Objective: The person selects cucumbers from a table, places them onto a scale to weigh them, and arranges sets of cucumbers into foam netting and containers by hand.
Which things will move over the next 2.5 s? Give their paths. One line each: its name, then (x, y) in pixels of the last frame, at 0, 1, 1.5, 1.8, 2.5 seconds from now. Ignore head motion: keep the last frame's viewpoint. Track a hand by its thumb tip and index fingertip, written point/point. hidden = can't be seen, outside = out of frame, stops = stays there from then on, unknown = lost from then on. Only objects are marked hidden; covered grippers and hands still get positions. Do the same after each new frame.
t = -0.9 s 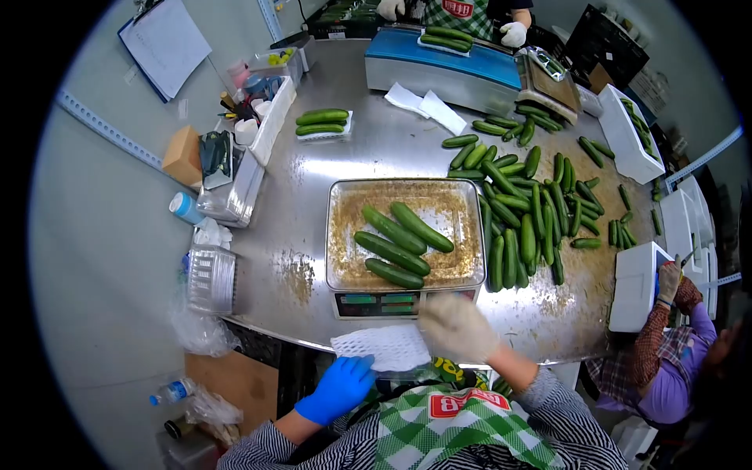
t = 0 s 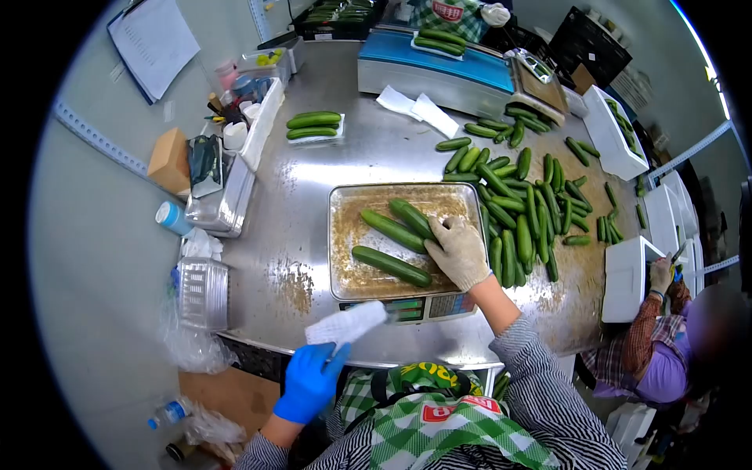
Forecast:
white foam net on clear tray: (345, 325) (305, 218) (394, 214) (395, 237) (394, 222)
bunch of three green cucumbers: (407, 228) (400, 214) (414, 204) (403, 217) (408, 210)
left hand: (332, 367)/(344, 347) (292, 258)/(301, 230) (394, 244)/(405, 231) (382, 253)/(398, 241) (394, 248)/(374, 215)
right hand: (429, 241)/(434, 220) (418, 248)/(419, 190) (431, 238)/(425, 182) (428, 215)/(421, 202) (429, 244)/(416, 225)

